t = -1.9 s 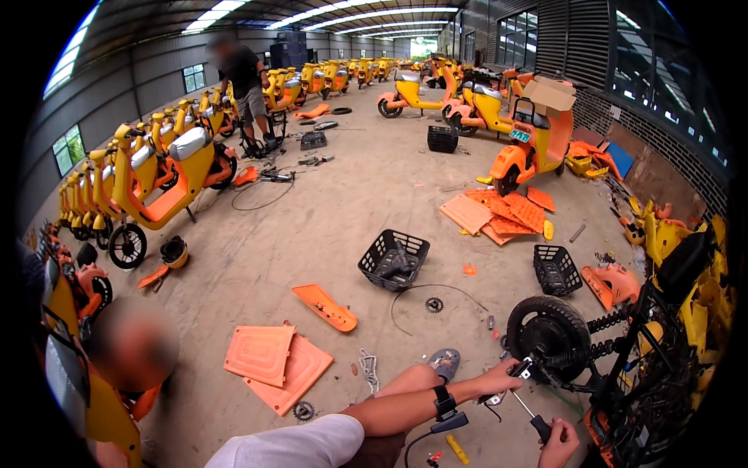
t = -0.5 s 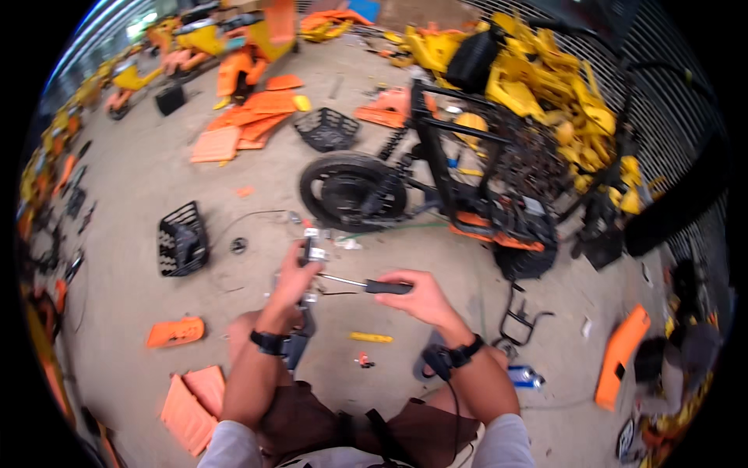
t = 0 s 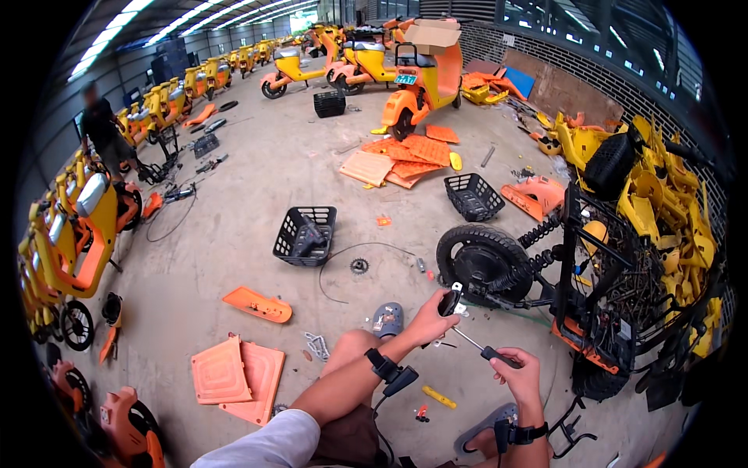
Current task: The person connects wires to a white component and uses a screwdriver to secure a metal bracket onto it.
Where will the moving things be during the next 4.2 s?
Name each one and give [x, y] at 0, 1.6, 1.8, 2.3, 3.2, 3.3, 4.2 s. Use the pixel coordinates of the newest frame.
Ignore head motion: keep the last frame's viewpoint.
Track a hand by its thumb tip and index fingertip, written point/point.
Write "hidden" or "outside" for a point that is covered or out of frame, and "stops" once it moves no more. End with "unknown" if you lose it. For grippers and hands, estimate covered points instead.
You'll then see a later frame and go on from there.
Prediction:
black and red screwdriver: [486, 351] [487, 347] [483, 350] [476, 358] [474, 360] [468, 361] [471, 375]
white plastic component with wires: [450, 304] [444, 324] [445, 322] [445, 335] [444, 341] [442, 342] [456, 346]
left hand: [457, 318]/[452, 297] [460, 306]/[471, 303] [463, 312]/[470, 305] [454, 302]/[476, 318] [459, 309]/[478, 333] [459, 310]/[477, 334] [465, 367]/[480, 350]
right hand: [493, 360]/[496, 353] [483, 364]/[485, 349] [480, 364]/[484, 351] [476, 362]/[478, 358] [468, 365]/[472, 355] [465, 367]/[467, 359] [472, 377]/[461, 376]

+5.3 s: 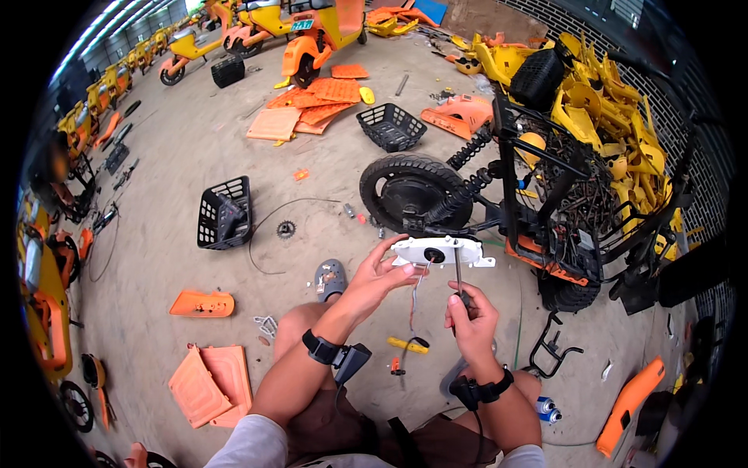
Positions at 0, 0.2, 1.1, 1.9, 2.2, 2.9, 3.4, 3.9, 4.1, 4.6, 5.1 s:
black and red screwdriver: [460, 292] [472, 293] [514, 280] [514, 285] [515, 286] [527, 282] [537, 283] [534, 282] [537, 282] [537, 279] [531, 281]
white plastic component with wires: [439, 252] [451, 250] [512, 233] [522, 229] [522, 231] [536, 230] [552, 232] [552, 229] [553, 230] [552, 230] [542, 232]
left hand: [410, 262]/[412, 242] [417, 261]/[436, 271] [426, 301]/[421, 288] [421, 293]/[414, 272] [419, 285]/[411, 268] [419, 282]/[422, 271] [408, 273]/[415, 272] [393, 256]/[400, 261] [392, 258]/[397, 263] [383, 253]/[389, 259] [396, 261]/[403, 258]
right hand: [450, 298]/[451, 285] [461, 296]/[464, 282] [509, 278]/[507, 268] [516, 276]/[510, 267] [517, 278]/[513, 268] [532, 274]/[522, 268] [544, 272]/[532, 266] [544, 270]/[532, 265] [548, 271]/[535, 265] [546, 270]/[533, 266] [541, 272]/[528, 269]

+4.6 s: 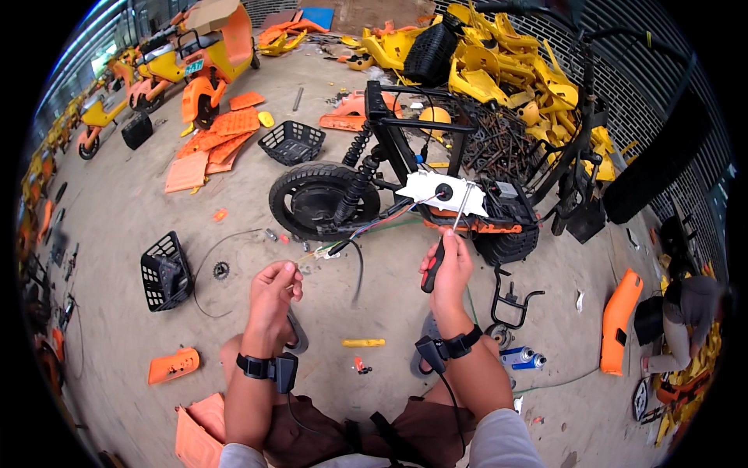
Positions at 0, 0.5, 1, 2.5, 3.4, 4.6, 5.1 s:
black and red screwdriver: [445, 242] [440, 246] [418, 250] [370, 292] [376, 295] [369, 292] [363, 278]
white plastic component with wires: [444, 192] [435, 197] [406, 203] [323, 289] [318, 285] [316, 291] [309, 286]
left hand: [288, 265]/[296, 268] [302, 268]/[310, 263] [302, 268]/[308, 264] [320, 282]/[326, 271] [324, 276]/[337, 257] [313, 260]/[333, 273] [290, 256]/[317, 260]
right hand: [450, 232]/[438, 231] [446, 234]/[433, 236] [419, 241]/[409, 244] [368, 302]/[366, 294] [373, 295]/[368, 297] [368, 292]/[361, 291] [384, 283]/[381, 285]

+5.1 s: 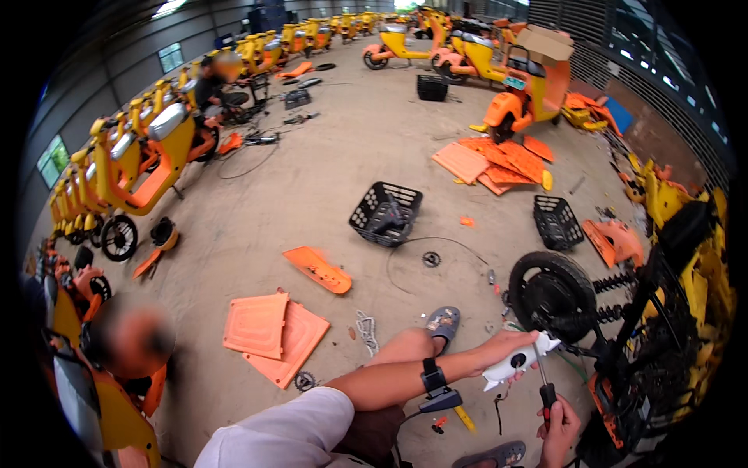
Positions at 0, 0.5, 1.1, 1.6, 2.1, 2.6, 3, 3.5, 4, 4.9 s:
black and red screwdriver: [546, 387] [550, 390] [561, 413] [509, 425] [475, 429] [475, 428] [470, 430] [473, 430] [467, 430] [440, 437]
white plastic component with wires: [519, 360] [523, 364] [535, 372] [520, 320] [508, 306] [515, 303] [513, 306] [514, 307] [511, 310] [509, 314]
left hand: [534, 331]/[539, 348] [538, 334]/[546, 341] [538, 325]/[557, 328] [532, 295]/[533, 303] [520, 307]/[512, 307] [524, 304]/[517, 303] [523, 308]/[515, 306] [524, 312]/[515, 305] [523, 315]/[512, 311] [521, 320]/[511, 310]
right hand: [554, 404]/[547, 402] [562, 405]/[556, 399] [563, 436]/[565, 428] [512, 431]/[519, 431] [474, 431]/[480, 432] [474, 430]/[479, 431] [470, 432]/[475, 434] [474, 432]/[478, 434] [466, 430]/[472, 436] [430, 438]/[437, 444]

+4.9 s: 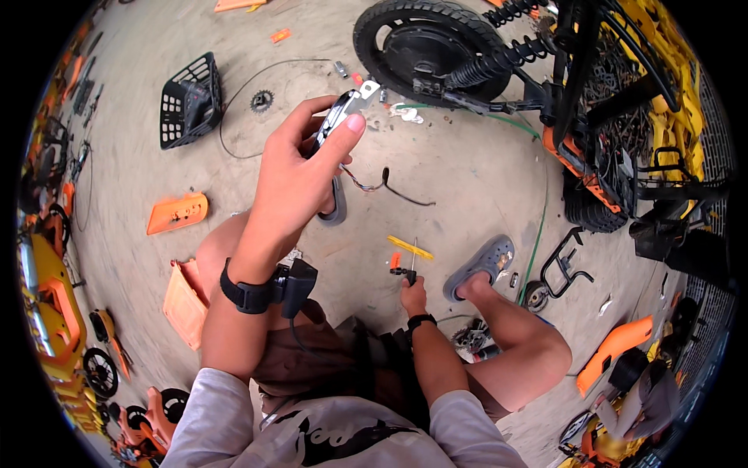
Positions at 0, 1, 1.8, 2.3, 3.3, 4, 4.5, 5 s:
black and red screwdriver: [413, 270] [547, 230] [534, 242] [538, 240] [530, 245] [532, 257] [542, 254] [521, 246]
white plastic component with wires: [339, 117] [308, 121] [376, 144] [403, 171] [393, 185] [427, 175] [420, 163] [397, 163]
yellow plastic strip: [410, 247] [598, 181] [558, 188] [566, 199] [535, 206] [540, 231] [556, 234] [549, 230]
left hand: [360, 118]/[347, 106] [303, 92]/[316, 92] [394, 157]/[373, 115] [425, 197]/[403, 152] [422, 207]/[398, 157] [438, 206]/[433, 151] [423, 155]/[408, 117] [404, 137]/[396, 113]
right hand: [404, 279]/[415, 279] [542, 242]/[532, 229] [536, 261]/[522, 245] [537, 258]/[521, 239] [539, 263]/[518, 244] [544, 274]/[520, 254] [547, 269]/[525, 250] [525, 266]/[499, 252]

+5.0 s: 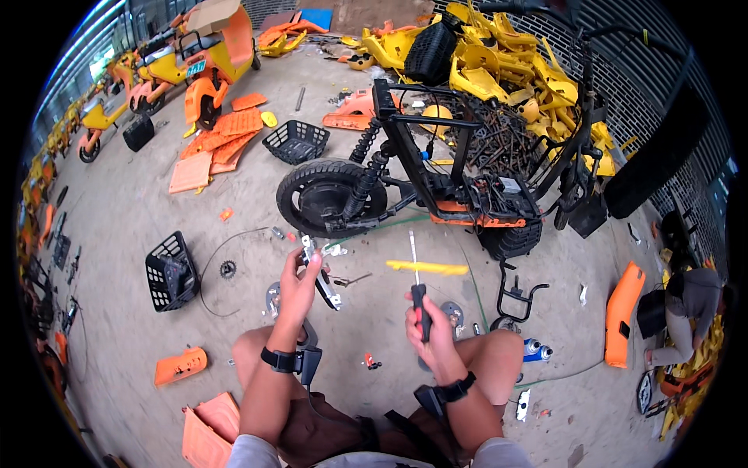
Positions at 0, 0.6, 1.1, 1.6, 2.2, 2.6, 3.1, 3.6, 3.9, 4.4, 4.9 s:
black and red screwdriver: [418, 288] [407, 285] [397, 297] [399, 283] [401, 263] [403, 259] [392, 253] [399, 250] [394, 242] [390, 241] [394, 236]
white plastic component with wires: [320, 275] [315, 277] [315, 279] [329, 287] [363, 291] [383, 282] [384, 274] [383, 275] [372, 272] [364, 269] [363, 271]
yellow plastic strip: [427, 267] [412, 257] [401, 275] [398, 265] [399, 235] [396, 237] [393, 236] [401, 233] [392, 230] [396, 232] [408, 225]
left hand: [316, 258]/[311, 248] [308, 254]/[307, 249] [298, 251]/[313, 252] [313, 256]/[330, 257] [371, 263]/[374, 255] [391, 287]/[391, 277] [388, 282]/[374, 268] [392, 285]/[385, 272] [384, 276]/[375, 261] [379, 273]/[367, 258] [380, 273]/[368, 258]
right hand: [427, 297]/[408, 299] [417, 295]/[397, 298] [402, 305]/[389, 303] [394, 289]/[385, 274] [390, 252]/[402, 228] [392, 247]/[394, 247] [386, 248]/[380, 239] [391, 240]/[396, 218] [397, 240]/[391, 212] [410, 230]/[405, 210] [426, 227]/[410, 215]

